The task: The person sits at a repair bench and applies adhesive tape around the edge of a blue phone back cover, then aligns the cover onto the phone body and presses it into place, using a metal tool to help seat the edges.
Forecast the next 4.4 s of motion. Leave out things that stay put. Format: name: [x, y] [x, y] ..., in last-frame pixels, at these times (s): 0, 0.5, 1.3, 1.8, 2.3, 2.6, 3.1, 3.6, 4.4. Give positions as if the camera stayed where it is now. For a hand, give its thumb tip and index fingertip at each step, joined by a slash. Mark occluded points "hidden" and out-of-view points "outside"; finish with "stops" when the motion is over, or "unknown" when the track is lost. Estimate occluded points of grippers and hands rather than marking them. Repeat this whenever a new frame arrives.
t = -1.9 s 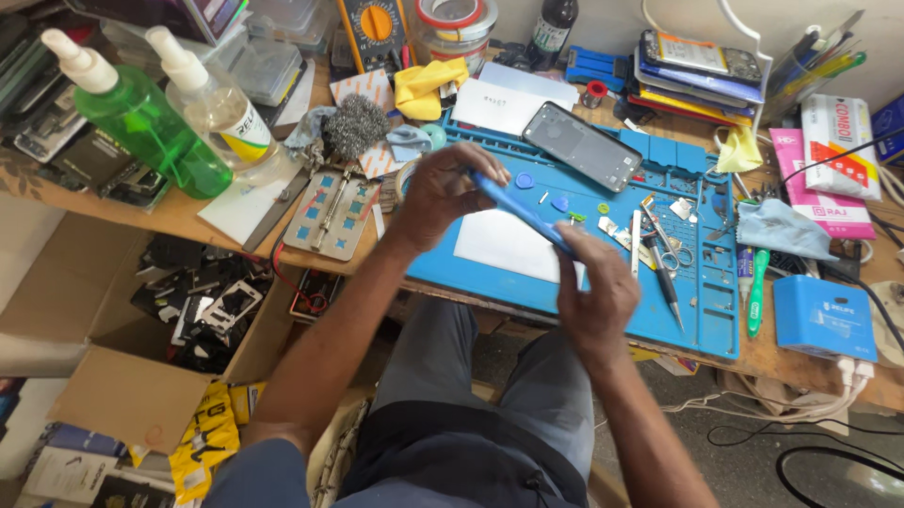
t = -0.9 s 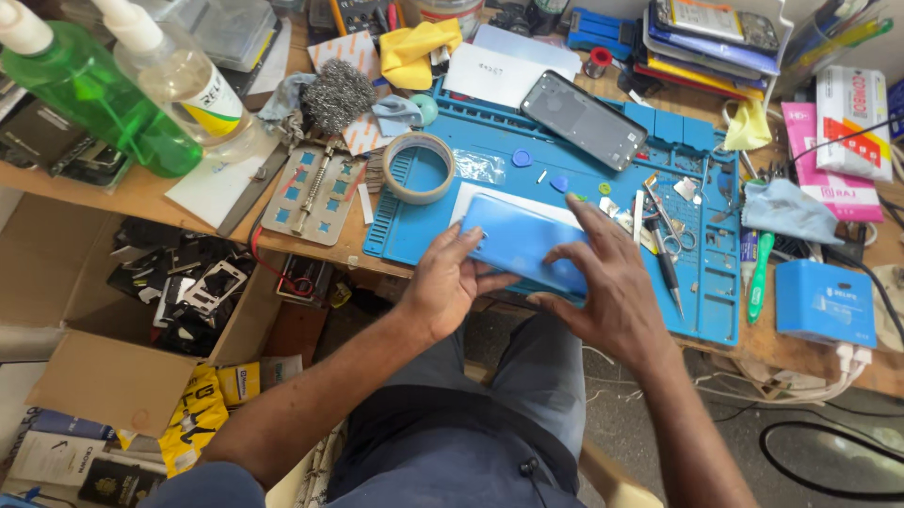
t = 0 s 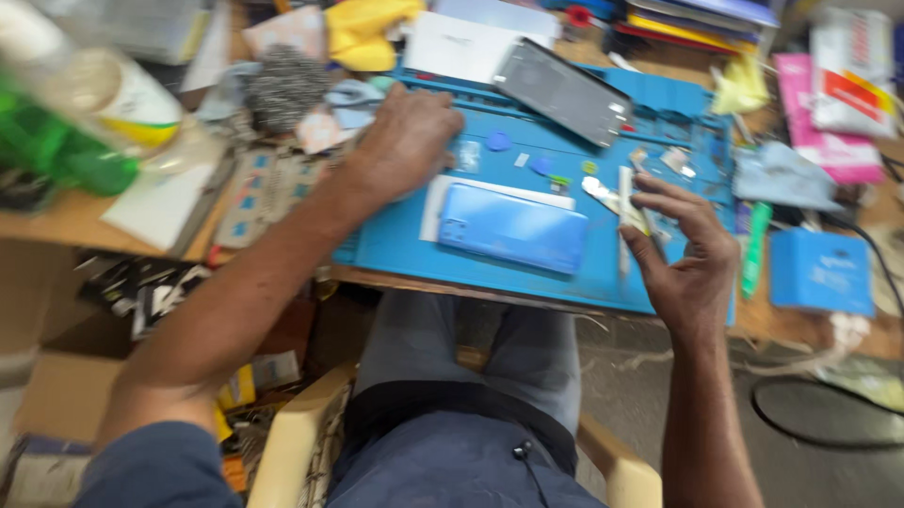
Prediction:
small white card piece: [592, 186] [592, 186] [592, 186] [592, 186] [581, 192] [574, 195] [562, 201] [546, 191] [546, 191]
left hand: [448, 162]/[449, 139] [440, 155]/[459, 103] [401, 224]/[396, 180] [420, 245]/[426, 219] [422, 225]/[423, 200] [422, 225]/[423, 201] [457, 254]/[452, 169] [455, 247]/[452, 179] [461, 104]/[462, 63]
right hand: [622, 226]/[639, 196] [571, 196]/[585, 189] [565, 197]/[577, 172] [607, 183]/[602, 161] [557, 202]/[566, 183] [571, 182]/[573, 163] [553, 214]/[545, 190] [549, 246]/[559, 198] [609, 175]/[612, 162]

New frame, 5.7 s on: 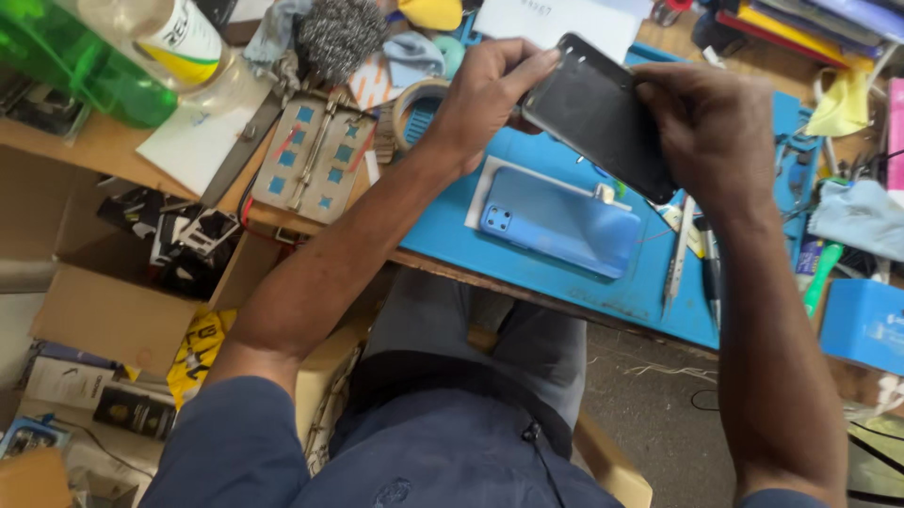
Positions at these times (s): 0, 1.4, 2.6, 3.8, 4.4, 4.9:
blue smartphone: [558, 222] [558, 222] [556, 223] [592, 200] [489, 159] [495, 154]
black phone cover: [605, 119] [584, 122] [669, 152] stops
left hand: [551, 58]/[560, 79] [558, 76]/[571, 91] [467, 217]/[468, 174] [600, 188]/[612, 171] [492, 180]/[488, 132] [490, 156]/[481, 103]
right hand: [642, 82]/[634, 65] [597, 96]/[594, 83] [577, 272]/[584, 208] [675, 235]/[685, 183] [563, 285]/[580, 262] [623, 211]/[625, 196]

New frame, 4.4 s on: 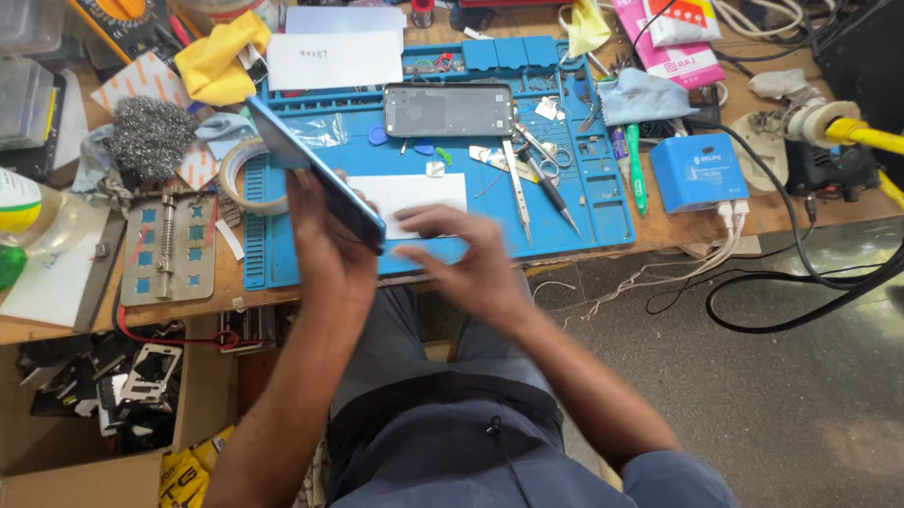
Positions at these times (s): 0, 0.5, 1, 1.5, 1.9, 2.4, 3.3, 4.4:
blue smartphone: [318, 172] [326, 168] [330, 163] [335, 165] stops
blue plastic pry pick: [424, 148] [424, 148] [435, 154] [417, 208] [412, 208] [411, 201] [393, 172] [406, 191]
left hand: [309, 182]/[299, 150] [306, 166]/[291, 132] [326, 167]/[288, 133] [343, 172]/[276, 135] [350, 175]/[278, 137] [358, 177]/[276, 142] [365, 173]/[278, 136] [361, 174]/[269, 144]
right hand: [405, 237]/[403, 211] [452, 166]/[448, 154] [441, 147]/[437, 141] [419, 214]/[422, 193] [414, 214]/[417, 197] [415, 206]/[417, 190] [396, 179]/[401, 164] [409, 198]/[411, 184]

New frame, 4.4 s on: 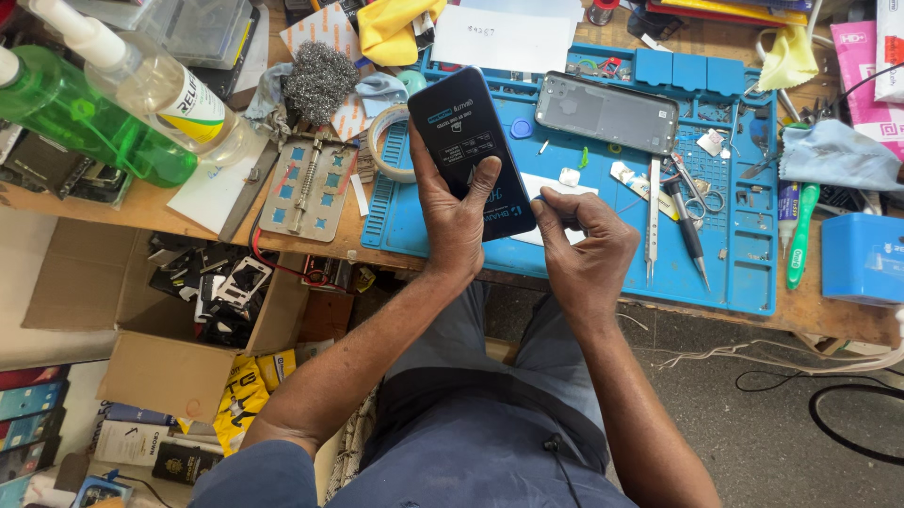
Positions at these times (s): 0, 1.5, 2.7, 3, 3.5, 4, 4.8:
blue smartphone: [472, 154] [511, 173] [517, 186] [533, 192] [534, 189] stops
blue plastic pry pick: [537, 198] [565, 122] [579, 156] [579, 149] [600, 160] [589, 164] [590, 175]
left hand: [497, 168]/[416, 117] [532, 128]/[521, 114] [547, 167]/[533, 151] [565, 181]/[556, 161] [564, 173]/[557, 153] [576, 185]/[570, 163] [564, 188]/[552, 145]
right hand: [537, 205]/[544, 191] [562, 132]/[576, 118] [578, 165]/[592, 163] [592, 148]/[608, 139] [603, 167]/[617, 153] [605, 170]/[599, 160] [538, 146]/[525, 138]

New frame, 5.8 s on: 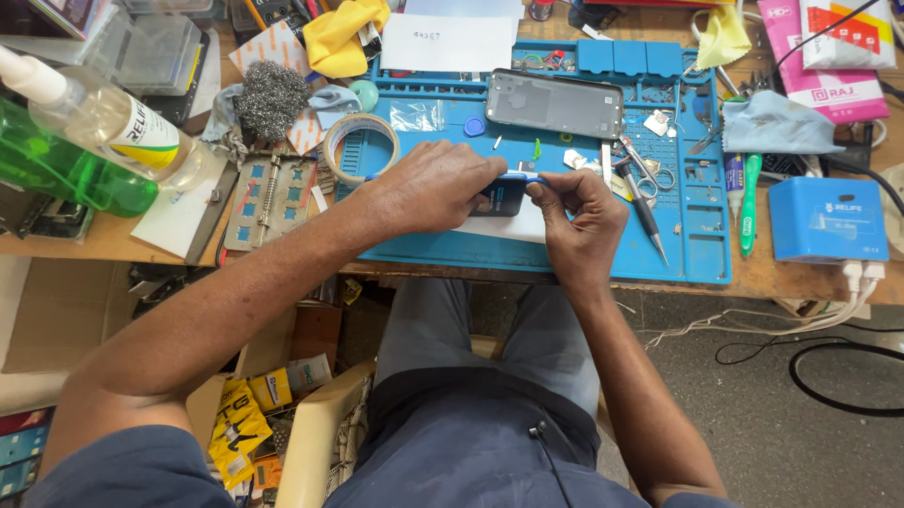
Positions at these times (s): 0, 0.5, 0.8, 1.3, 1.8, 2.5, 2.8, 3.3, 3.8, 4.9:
blue smartphone: [459, 190] [454, 192] [457, 192] [461, 191] [460, 200] [463, 198] [454, 205] [440, 203] [436, 201] [434, 198]
blue plastic pry pick: [533, 178] [524, 177] [526, 175] [519, 173] [515, 180] [513, 182] hidden hidden hidden hidden
left hand: [483, 203]/[486, 179] [481, 202]/[489, 180] [481, 204]/[487, 181] [484, 203]/[493, 180] [450, 206]/[457, 177] [457, 205]/[462, 176] [462, 210]/[455, 182] [432, 203]/[432, 181] [434, 214]/[433, 190] [437, 211]/[432, 191]
right hand: [530, 188]/[542, 184] [530, 184]/[542, 178] [534, 184]/[542, 179] [527, 180]/[532, 172] [527, 183]/[521, 169] [518, 185]/[513, 174] [491, 188]/[483, 184] [479, 182]/[475, 181] [444, 192]/[432, 191] [419, 188]/[408, 178]

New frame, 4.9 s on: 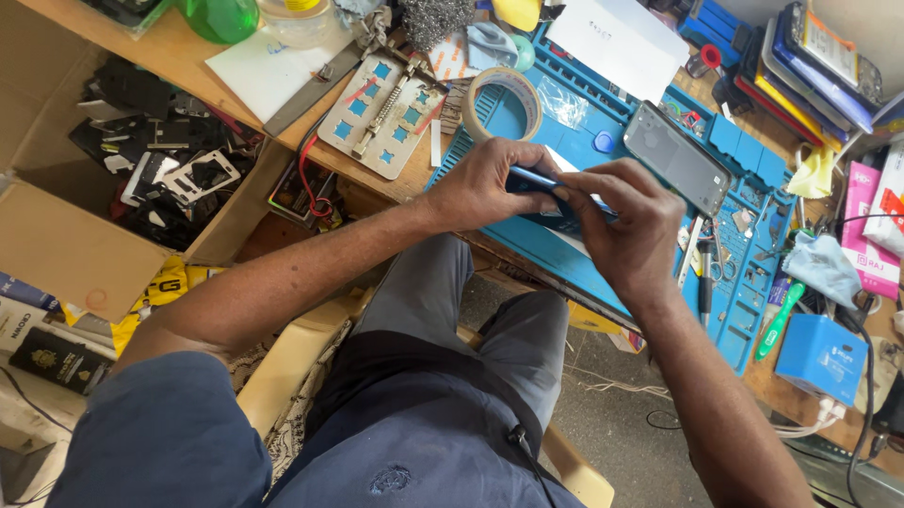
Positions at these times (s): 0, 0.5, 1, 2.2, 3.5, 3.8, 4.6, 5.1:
blue smartphone: [558, 198] [560, 206] [593, 162] [631, 169] [630, 182] [627, 187] [618, 190] [619, 191]
left hand: [555, 212]/[559, 190] [539, 210]/[546, 178] [577, 136]/[595, 109] [622, 198]/[646, 148] [578, 239]/[634, 163] [574, 238]/[629, 167] [560, 240]/[625, 174] [558, 232]/[633, 178]
right hand: [562, 185]/[562, 172] [602, 164]/[609, 133] [634, 267]/[629, 230] [606, 251]/[623, 206] [687, 190]/[714, 154] [677, 188]/[697, 159] [675, 197]/[686, 172] [684, 202]/[683, 183]

